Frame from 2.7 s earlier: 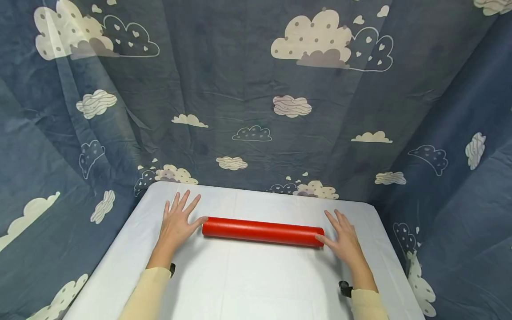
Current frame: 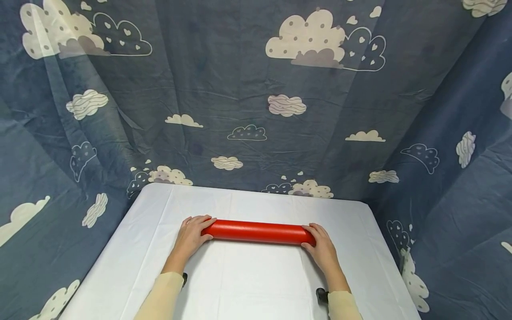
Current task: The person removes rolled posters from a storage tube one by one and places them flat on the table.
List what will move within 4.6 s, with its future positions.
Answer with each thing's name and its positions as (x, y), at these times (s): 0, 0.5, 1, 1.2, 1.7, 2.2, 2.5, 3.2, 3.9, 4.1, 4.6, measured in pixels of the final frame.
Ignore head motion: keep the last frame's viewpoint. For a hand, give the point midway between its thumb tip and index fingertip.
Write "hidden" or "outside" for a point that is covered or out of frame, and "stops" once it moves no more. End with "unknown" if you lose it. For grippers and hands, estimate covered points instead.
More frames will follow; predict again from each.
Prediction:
red storage tube: (258, 232) (258, 232) (257, 236) (258, 237) (259, 241) stops
left hand: (222, 227) (222, 231) (221, 238) (222, 240) (222, 246) stops
right hand: (309, 234) (309, 232) (308, 231) (309, 231) (309, 231) (310, 231) (308, 230) (291, 225) (269, 229) (265, 231) (250, 235)

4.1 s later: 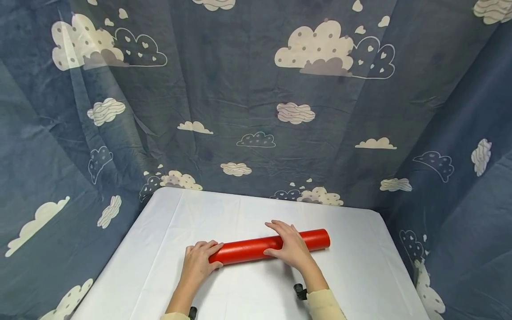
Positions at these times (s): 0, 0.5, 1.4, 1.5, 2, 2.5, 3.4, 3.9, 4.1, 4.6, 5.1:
left hand: (230, 252) (231, 252) (231, 252) (231, 252) (230, 253) (231, 253) (210, 247) (214, 252) stops
right hand: (272, 236) (258, 240) (235, 247) (234, 248) (232, 252) stops

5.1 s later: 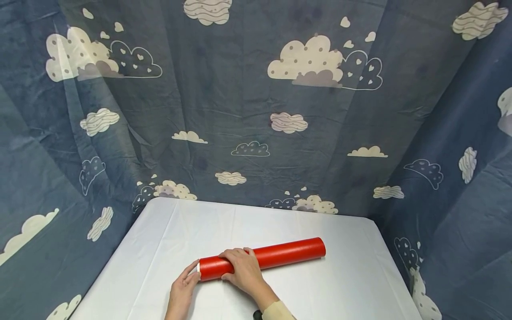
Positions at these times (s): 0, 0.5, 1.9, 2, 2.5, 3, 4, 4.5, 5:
red storage tube: (263, 258) (264, 258) (271, 256) (272, 256) (274, 255) (277, 255) (283, 253) (286, 253) (290, 252)
white rolled poster: (198, 268) (199, 270) (203, 271) (203, 271) (205, 272) (206, 272) (210, 271) stops

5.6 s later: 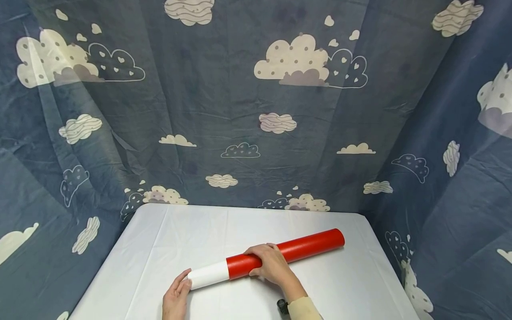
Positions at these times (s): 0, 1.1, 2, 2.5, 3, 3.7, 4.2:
red storage tube: (286, 252) (291, 250) (295, 248) (297, 248) (300, 247) (305, 246) (308, 246)
white rolled poster: (209, 275) (211, 274) (213, 273) (214, 272) (216, 271) (219, 271) (220, 270)
right hand: (254, 262) (259, 260) (264, 258) (265, 258) (269, 257) (274, 255) (277, 254)

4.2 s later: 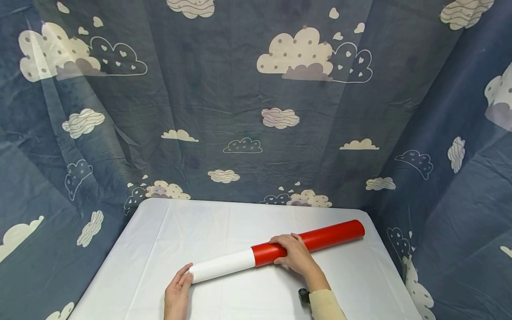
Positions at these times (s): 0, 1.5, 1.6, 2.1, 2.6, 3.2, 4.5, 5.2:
red storage tube: (310, 242) (321, 240) (322, 241) (326, 239) stops
white rolled poster: (222, 265) (229, 265) (229, 264) (231, 264) (233, 263) (229, 264) (220, 266) (213, 267)
left hand: (199, 265) (199, 265) (199, 265) (200, 265) (199, 265) (192, 266) (172, 271) (160, 272)
right hand: (279, 250) (290, 248) (291, 248) (295, 247) stops

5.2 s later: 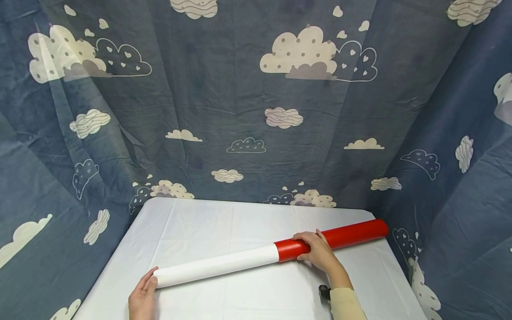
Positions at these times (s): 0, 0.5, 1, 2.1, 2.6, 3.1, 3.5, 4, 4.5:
red storage tube: (333, 238) (333, 239) (333, 239) (332, 242) (332, 248) (330, 254) (329, 257) stops
white rolled poster: (217, 266) (214, 266) (215, 277) (219, 286) stops
left hand: (165, 271) (159, 269) (159, 264) (169, 255) stops
right hand: (301, 246) (301, 246) (301, 246) (298, 244) (295, 242) (291, 239) (290, 236) stops

